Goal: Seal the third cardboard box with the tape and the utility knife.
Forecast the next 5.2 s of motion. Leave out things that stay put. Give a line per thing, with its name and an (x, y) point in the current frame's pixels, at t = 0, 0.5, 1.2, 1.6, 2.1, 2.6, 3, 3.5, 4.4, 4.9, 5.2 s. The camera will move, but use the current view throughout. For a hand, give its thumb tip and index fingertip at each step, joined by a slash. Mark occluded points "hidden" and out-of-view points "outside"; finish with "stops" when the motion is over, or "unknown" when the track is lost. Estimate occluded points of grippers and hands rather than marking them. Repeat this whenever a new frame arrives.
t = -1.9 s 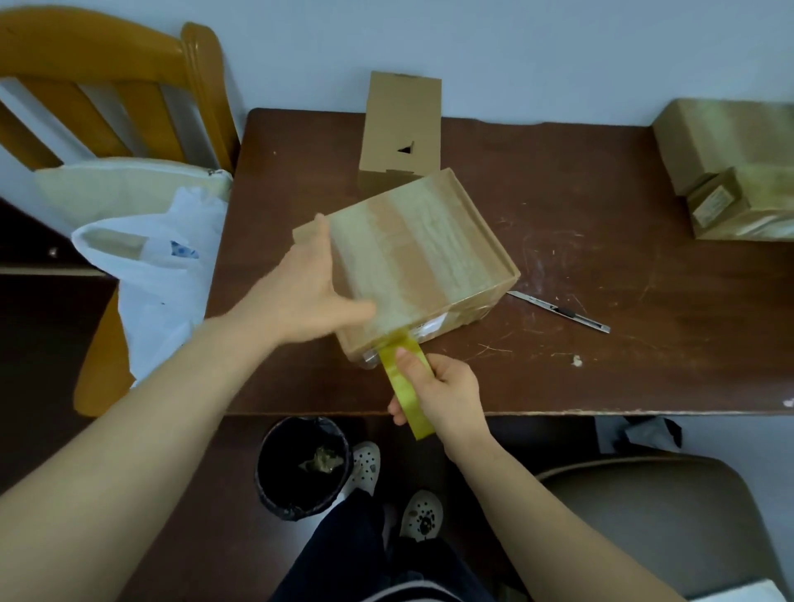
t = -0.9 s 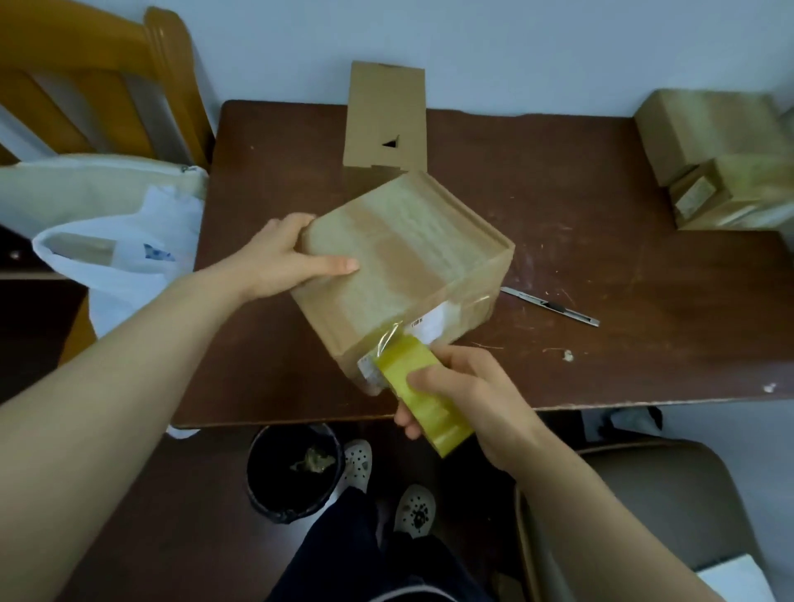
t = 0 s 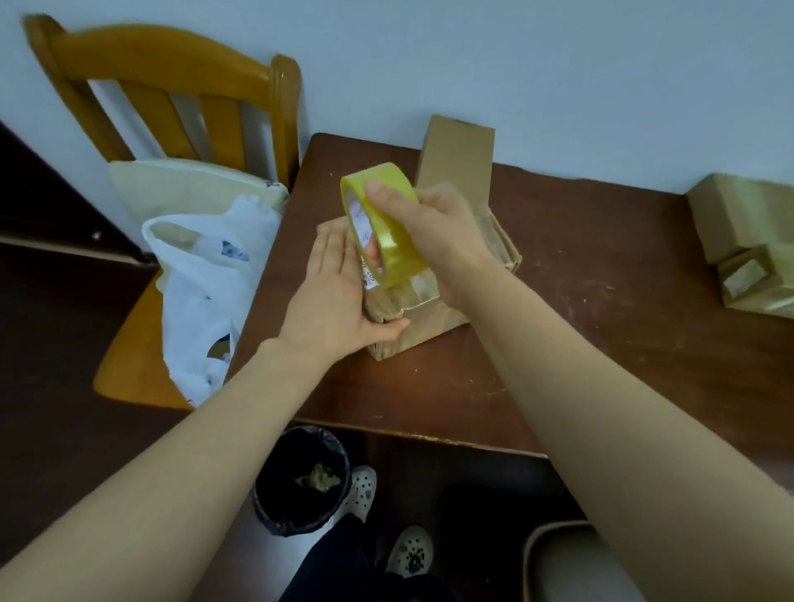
large taped cardboard box: (416, 283) (418, 264) (419, 262) (430, 263) (412, 292) (399, 284) (400, 273) (400, 273) (404, 256) stops
yellow roll of packing tape: (382, 226) (442, 393) (420, 376) (422, 373) (389, 303) (353, 240) (403, 389) (398, 399) (395, 383) (401, 378) (406, 380)
silver utility knife: (589, 359) (589, 359) (589, 359) (589, 359) (589, 359) (589, 359) (589, 359) (589, 359) (589, 359) (572, 353) (575, 337)
left hand: (413, 318)/(359, 219) (407, 325)/(350, 220) (450, 274)/(412, 213) (420, 333)/(373, 198) (352, 239)/(348, 229) (376, 343)/(339, 264) (372, 342)/(338, 267) (354, 288)/(340, 248) (438, 296)/(382, 234) (415, 315)/(345, 245) (395, 333)/(344, 347)
right hand: (363, 185)/(369, 226) (427, 345)/(425, 380) (401, 326)/(399, 349) (400, 328)/(404, 357) (386, 253)/(381, 289) (342, 223)/(344, 247) (389, 335)/(388, 382) (386, 354)/(389, 388) (379, 355)/(390, 380) (599, 376)/(597, 351) (592, 359)/(587, 355)

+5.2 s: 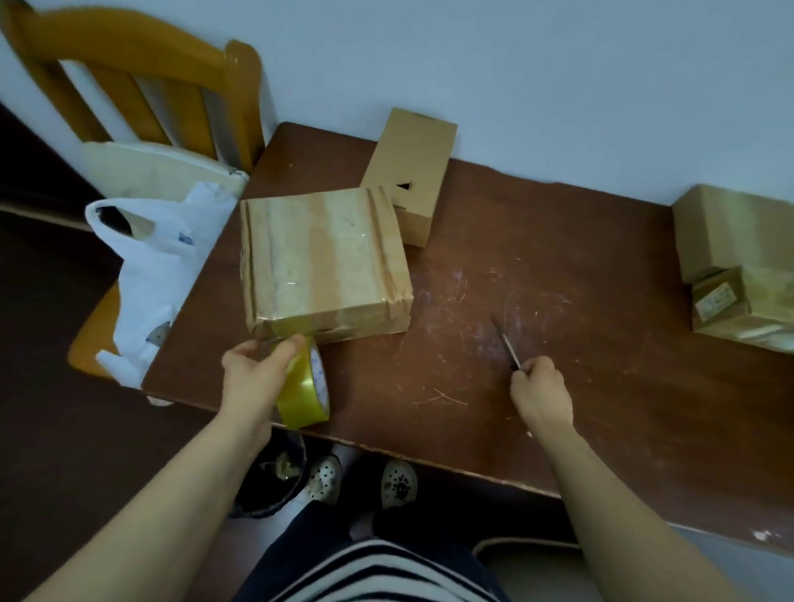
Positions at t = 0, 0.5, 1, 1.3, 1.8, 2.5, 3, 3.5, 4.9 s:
yellow roll of packing tape: (301, 385) (292, 385) (297, 400) (288, 403) (288, 407) (281, 409) (287, 409) (255, 435) (157, 351)
silver utility knife: (511, 350) (280, 257) (271, 243) (285, 305) (365, 318) (423, 357) hidden hidden (491, 366)
left hand: (302, 335)/(258, 344) (295, 338)/(296, 356) (286, 349)/(289, 357) (283, 350)/(285, 356) (281, 353)/(285, 356) (278, 348)/(285, 358) (281, 349)/(288, 361) (250, 378)/(254, 386) (202, 277)/(205, 293)
right hand: (525, 375)/(522, 370) (264, 281)/(274, 293) (247, 260)/(262, 281) (293, 305)/(281, 316) (323, 322)/(313, 323) (435, 364)/(426, 355) (249, 311)/(239, 262) (263, 338)/(248, 271) (202, 299)/(226, 267)

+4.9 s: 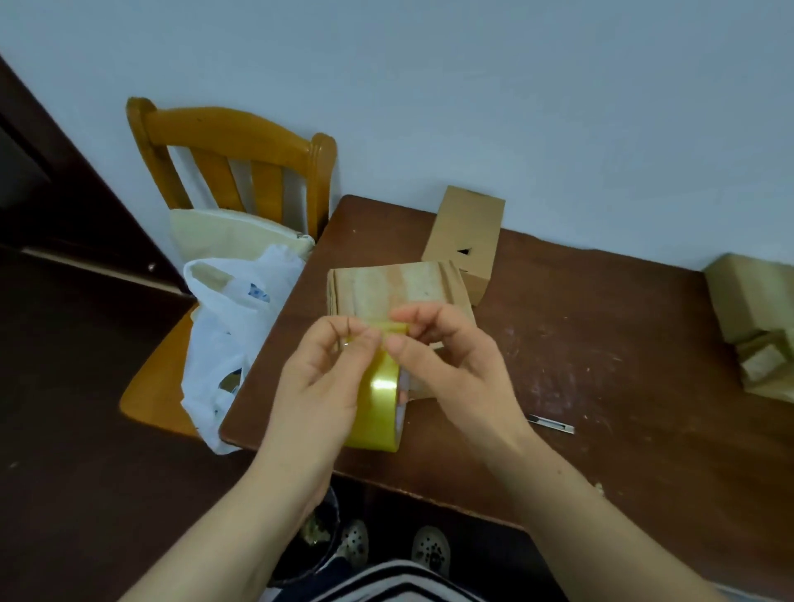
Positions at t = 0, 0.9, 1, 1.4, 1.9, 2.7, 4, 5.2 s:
large taped cardboard box: (399, 304) (399, 304) (399, 304) (399, 304) (399, 304) (399, 304) (399, 304) (513, 322)
yellow roll of packing tape: (377, 387) (600, 387) (607, 373) (630, 365) (673, 357) (629, 361) (651, 381) (656, 376)
left hand: (378, 329)/(379, 342) (627, 353)/(612, 366) (617, 340)/(617, 358) (624, 339)/(634, 354) (664, 314)/(668, 331) (631, 359)/(600, 306) (512, 310)/(513, 287) (444, 302)/(426, 266)
right hand: (379, 347)/(386, 321) (625, 353)/(615, 368) (629, 346)/(624, 364) (652, 327)/(639, 350) (667, 336)/(662, 313) (651, 334)/(646, 331) (630, 403)/(629, 385) (591, 332)/(587, 314)

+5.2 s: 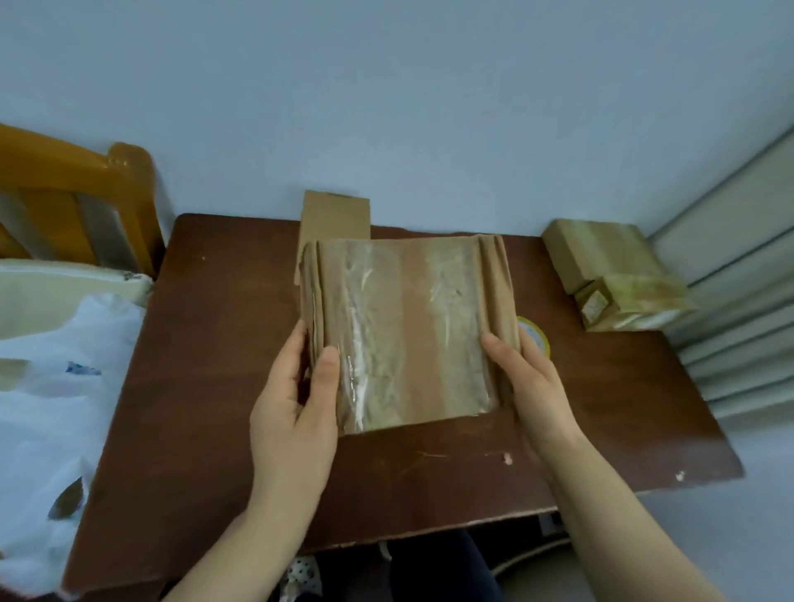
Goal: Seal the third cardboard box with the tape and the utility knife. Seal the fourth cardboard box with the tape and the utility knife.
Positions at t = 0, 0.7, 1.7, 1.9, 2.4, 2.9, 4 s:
large taped cardboard box: (407, 333) (614, 214) (615, 236) stops
small plain cardboard box with a triangular hole: (335, 220) (335, 220) (335, 220) (335, 220) (335, 220) (337, 250) (307, 390)
left hand: (331, 354)/(301, 307) (703, 212)/(626, 172) (661, 240)/(626, 219) (613, 250)/(581, 233) (410, 293)/(382, 271) (324, 294)/(280, 258) (317, 439)/(309, 331)
right hand: (482, 339)/(473, 316) (753, 207)/(702, 217) (749, 228)/(758, 222) (715, 226)/(731, 207) (480, 281)/(481, 264) (370, 278)/(373, 260) (372, 391)/(385, 338)

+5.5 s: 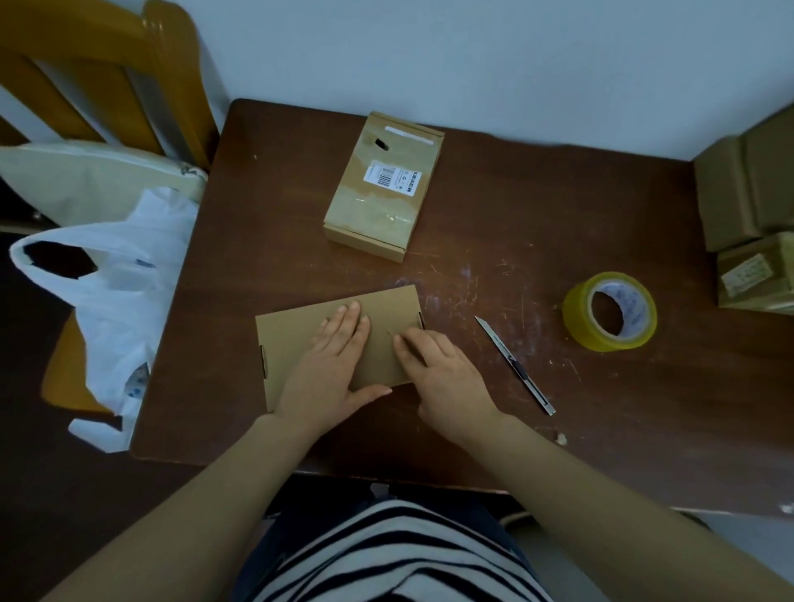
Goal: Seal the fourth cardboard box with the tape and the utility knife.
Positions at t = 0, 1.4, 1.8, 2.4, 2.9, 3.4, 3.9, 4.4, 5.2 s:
yellow roll of packing tape: (609, 312) (609, 312) (609, 312) (610, 312) (548, 298) (534, 317) (553, 340) (702, 360) (695, 350)
strip of clear tape: hidden hidden hidden hidden hidden hidden hidden (558, 271) (527, 298)
left hand: (396, 384)/(364, 317) (333, 413)/(348, 371) (397, 390)/(385, 319) (422, 375)/(391, 356) (470, 291)/(482, 231) (504, 295)/(517, 275) (505, 288)/(518, 289) (515, 234)/(516, 236) (492, 280)/(490, 280)
right hand: (419, 384)/(394, 333) (399, 390)/(387, 323) (473, 378)/(456, 344) (590, 339)/(595, 320) (541, 352)/(544, 320) (517, 359)/(515, 335) (543, 354)/(537, 341) (693, 332)/(691, 359) (623, 339)/(620, 322)

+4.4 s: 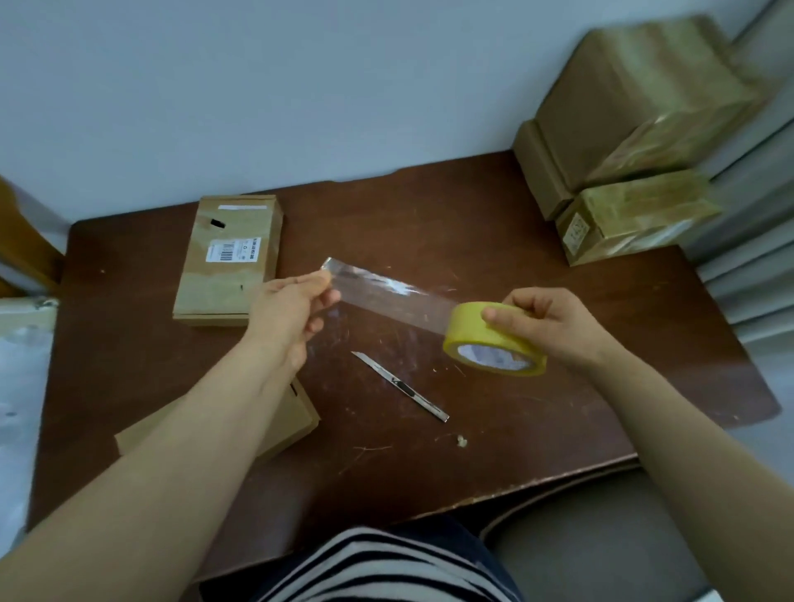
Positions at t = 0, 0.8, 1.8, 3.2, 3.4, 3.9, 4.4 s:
yellow roll of packing tape: (495, 339) (545, 318) (531, 319) stops
silver utility knife: (402, 386) (402, 386) (398, 393) (390, 371) (387, 387) stops
strip of clear tape: (378, 294) (388, 320) (383, 319) (328, 319) (315, 357) (279, 459) (257, 425)
left hand: (326, 275)/(327, 276) (349, 315)/(347, 316) (357, 318)/(350, 313) (318, 310)/(322, 306) (307, 349)/(315, 345) (251, 453)/(262, 441) (235, 398)/(221, 355)
right hand: (485, 315)/(505, 337) (491, 327)/(489, 311) (408, 411)/(411, 388) (398, 376)/(396, 358) (367, 363)/(359, 337) (298, 461)/(301, 456) (281, 437)/(290, 433)

